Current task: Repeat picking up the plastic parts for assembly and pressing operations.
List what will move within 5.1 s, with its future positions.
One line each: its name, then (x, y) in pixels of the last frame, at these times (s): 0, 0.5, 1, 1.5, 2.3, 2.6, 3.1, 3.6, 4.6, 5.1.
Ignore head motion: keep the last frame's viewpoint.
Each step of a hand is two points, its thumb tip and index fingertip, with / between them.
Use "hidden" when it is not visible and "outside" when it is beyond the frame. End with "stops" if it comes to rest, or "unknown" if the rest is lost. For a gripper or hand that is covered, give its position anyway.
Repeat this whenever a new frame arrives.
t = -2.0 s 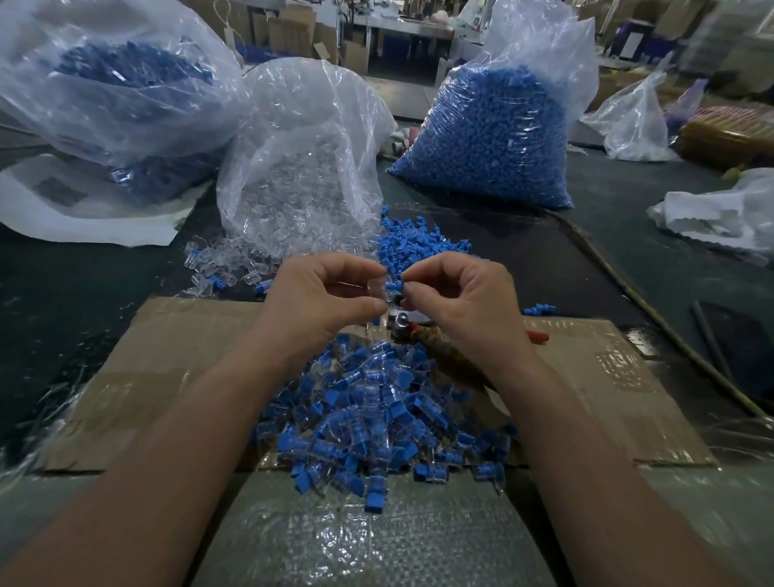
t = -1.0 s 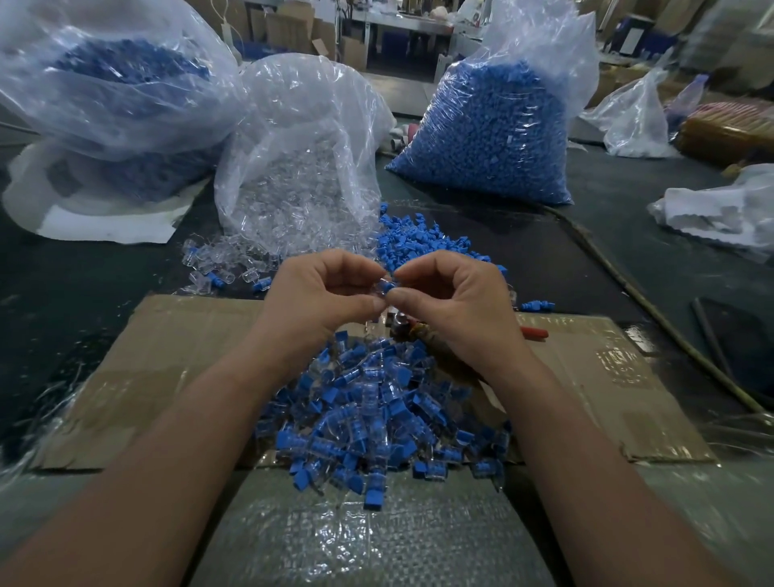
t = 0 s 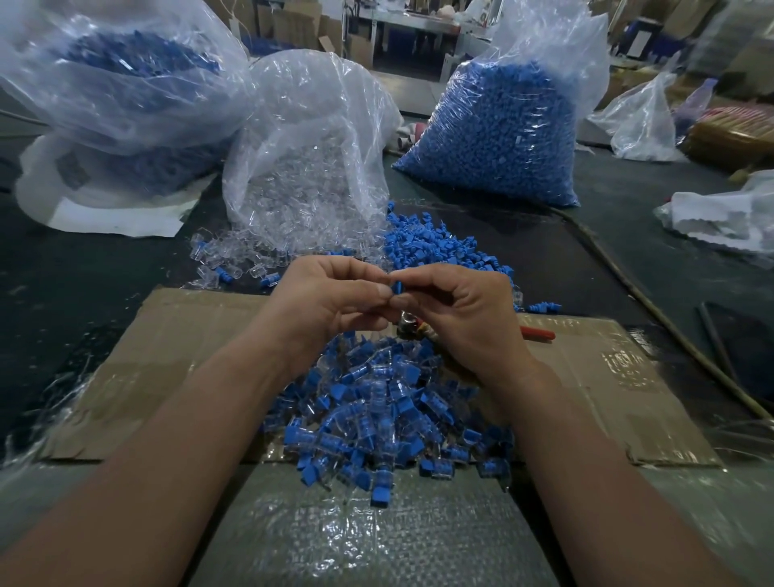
pliers with yellow and red handles: (435, 338) (435, 338) (435, 338) (458, 334) (448, 281) (434, 292) (433, 295) (440, 299) (452, 339) (455, 341)
clear plastic housing: (392, 288) (392, 295) (379, 285) (375, 282) (359, 258) (364, 258) (365, 260) (353, 254) hidden hidden
small blue plastic insert: (398, 287) (398, 295) (384, 283) (380, 280) (364, 256) (368, 255) (367, 257) (357, 250) hidden hidden
left hand: (390, 301)/(390, 289) (395, 307)/(391, 297) (380, 288)/(381, 285) (373, 285)/(374, 282) (357, 260)/(359, 256) (361, 261)/(364, 255) (360, 263)/(367, 258) (349, 256)/(350, 250) (318, 261)/(330, 250) (306, 281)/(303, 261)
right hand: (389, 297)/(387, 257) (396, 300)/(391, 270) (452, 290)/(460, 278) (457, 358)/(451, 317) (447, 307)/(446, 276) (431, 319)/(427, 289) (432, 319)/(423, 304) (430, 323)/(428, 296) (436, 353)/(436, 305) (437, 320)/(440, 305)

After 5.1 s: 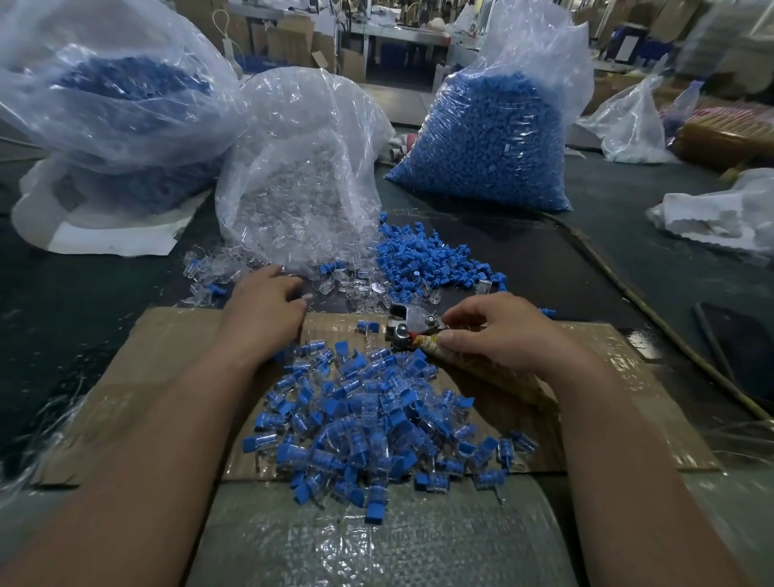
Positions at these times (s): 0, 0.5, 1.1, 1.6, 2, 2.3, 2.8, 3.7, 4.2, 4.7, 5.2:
clear plastic housing: hidden hidden hidden hidden (357, 291) (364, 293) (371, 298) (370, 294) (374, 293) (380, 293) (384, 297)
small blue plastic insert: hidden hidden hidden hidden hidden hidden hidden (483, 266) (481, 270) (408, 291) (392, 295)
left hand: (300, 295)/(297, 275) (328, 310)/(346, 284) (331, 296)/(347, 278) (335, 296)/(352, 276) (362, 298)/(366, 279) (372, 298)/(369, 283) (368, 304)/(378, 281) (366, 303)/(373, 283) (367, 297)/(376, 287) (372, 300)/(378, 284) (375, 306)/(384, 291)
right hand: (431, 330)/(434, 315) (437, 327)/(433, 314) (492, 279)/(499, 255) (457, 295)/(433, 283) (466, 279)/(449, 272) (469, 288)/(462, 268) (463, 308)/(454, 290) (483, 307)/(469, 286) (486, 270)/(472, 266) (398, 303)/(416, 290) (386, 297)/(391, 287)

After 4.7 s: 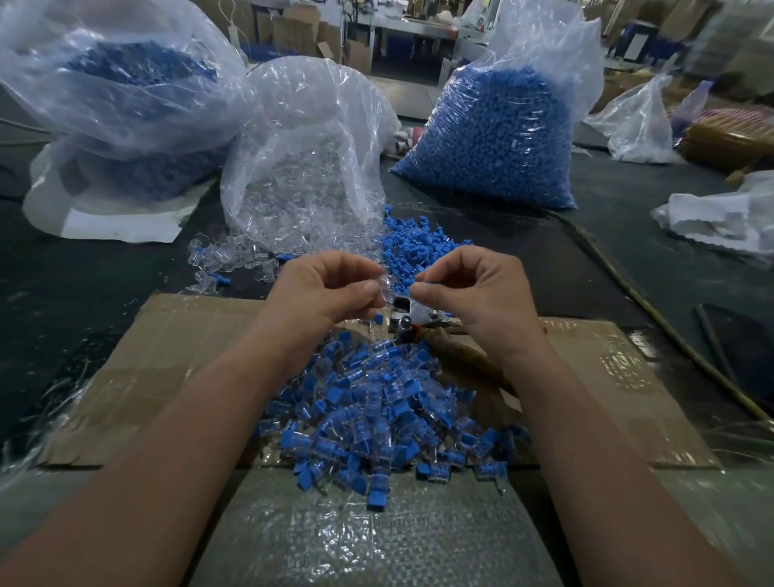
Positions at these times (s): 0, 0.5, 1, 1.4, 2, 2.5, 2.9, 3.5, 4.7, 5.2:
pliers with yellow and red handles: (450, 344) (450, 344) (450, 344) (450, 344) (450, 344) (450, 344) (450, 344) (451, 344) (432, 295) (430, 299)
clear plastic housing: (385, 284) (388, 289) (385, 286) (379, 288) (388, 295) (388, 300) (387, 298) (375, 287) (362, 267) (362, 268)
small blue plastic insert: (412, 283) (397, 287) (395, 285) (389, 284) (395, 295) (394, 300) (393, 297) (379, 284) (366, 265) (365, 265)
left hand: (376, 291)/(383, 276) (379, 297)/(388, 282) (376, 288)/(377, 274) (377, 284)/(383, 278) (390, 301)/(396, 284) (389, 307)/(390, 296) (387, 305)/(386, 297) (373, 289)/(374, 282) (360, 270)/(362, 264) (360, 271)/(362, 265)
right hand: (402, 295)/(421, 282) (390, 288)/(396, 278) (392, 295)/(394, 276) (387, 299)/(390, 282) (385, 311)/(385, 279) (383, 313)/(382, 282) (383, 311)/(386, 286) (456, 375)/(454, 311) (417, 310)/(429, 290) (415, 313)/(422, 305)

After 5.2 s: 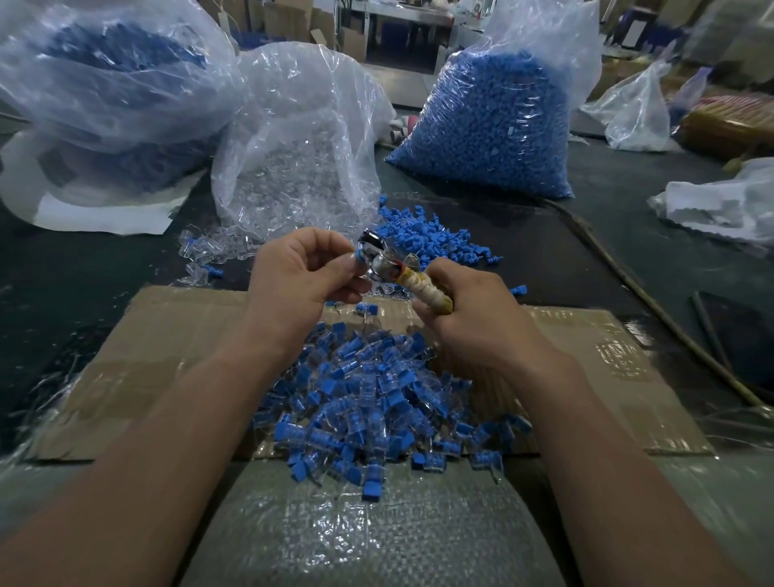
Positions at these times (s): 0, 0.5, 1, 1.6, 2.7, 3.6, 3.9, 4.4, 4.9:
pliers with yellow and red handles: (426, 288) (438, 294) (441, 321) (442, 338) (450, 343) stops
clear plastic housing: (357, 258) (333, 242) hidden hidden hidden hidden hidden hidden hidden
small blue plastic insert: (359, 254) (337, 238) hidden hidden hidden hidden hidden hidden hidden
clear plastic housing: hidden hidden hidden hidden hidden (372, 270) (361, 282) (376, 277) (378, 282)
left hand: (354, 261)/(356, 254) (334, 246)/(325, 238) (391, 333)/(391, 330) (295, 253)/(301, 250) (325, 284)/(331, 292) (368, 287)/(377, 251) (361, 294)/(358, 276) (373, 284)/(366, 279) (375, 284)/(386, 266)
right hand: (411, 303)/(418, 295) (425, 316)/(423, 292) (423, 353)/(429, 307) (420, 354)/(429, 305) (526, 252)/(515, 249) (440, 297)/(438, 304) (449, 273)/(447, 280) (394, 273)/(389, 268) (390, 276)/(386, 269)

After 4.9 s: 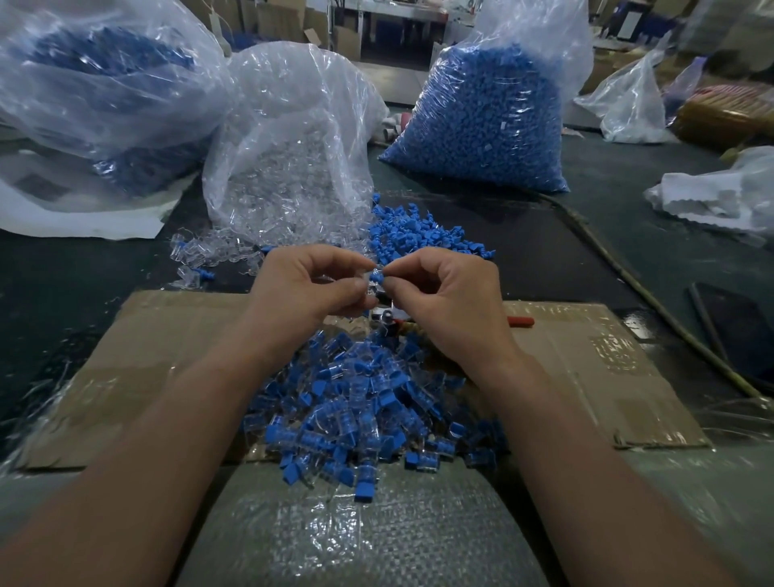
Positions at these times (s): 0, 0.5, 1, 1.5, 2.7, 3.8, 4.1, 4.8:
pliers with yellow and red handles: (426, 336) (426, 336) (426, 336) (426, 336) (438, 337) (428, 274) (416, 284) (413, 288)
clear plastic housing: (370, 281) (376, 284) (369, 282) (372, 282) (343, 257) stops
small blue plastic insert: (377, 277) (381, 278) (376, 281) (378, 280) (347, 252) stops
left hand: (368, 284)/(377, 265) (378, 293)/(380, 276) (375, 288)/(368, 279) (374, 298)/(369, 281) (345, 259)/(340, 253) (343, 263)/(343, 254) stops
right hand: (382, 275)/(377, 268) (376, 280)/(377, 276) (361, 297)/(360, 261) (378, 284)/(373, 256) (452, 338)/(447, 304) (431, 298)/(431, 272) (416, 313)/(417, 282) (419, 317)/(422, 303)

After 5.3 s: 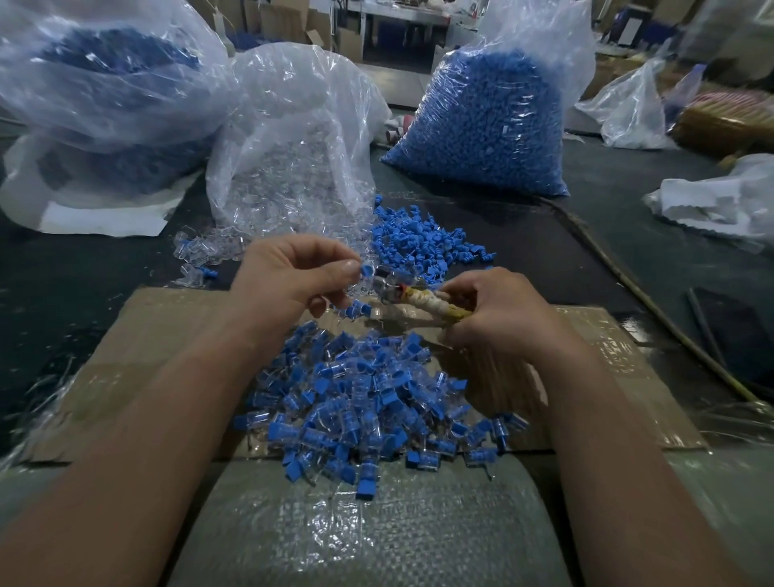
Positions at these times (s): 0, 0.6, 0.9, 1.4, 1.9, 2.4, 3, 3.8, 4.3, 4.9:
pliers with yellow and red handles: (433, 303) (435, 334) (442, 339) (416, 329) stops
clear plastic housing: hidden hidden hidden hidden hidden (357, 267) (376, 276) (373, 282) (379, 280) (381, 288)
small blue plastic insert: hidden (508, 283) (508, 283) (508, 283) (500, 293) (425, 254) (389, 267) (382, 284) (387, 281) (388, 289)
left hand: (359, 274)/(360, 267) (331, 256)/(335, 256) (330, 265)/(330, 246) (352, 278)/(352, 272) (320, 280)/(332, 271) (356, 273)/(359, 259) (381, 286)/(378, 270) (373, 285)/(374, 276) (379, 286)/(379, 276) (383, 294)/(380, 284)
right hand: (433, 338)/(427, 300) (421, 356)/(423, 299) (433, 316)/(427, 297) (531, 264)/(523, 242) (509, 289)/(493, 279) (412, 258)/(416, 246) (375, 272)/(381, 259) (381, 290)/(373, 250) (378, 291)/(378, 262) (379, 293)/(377, 267)

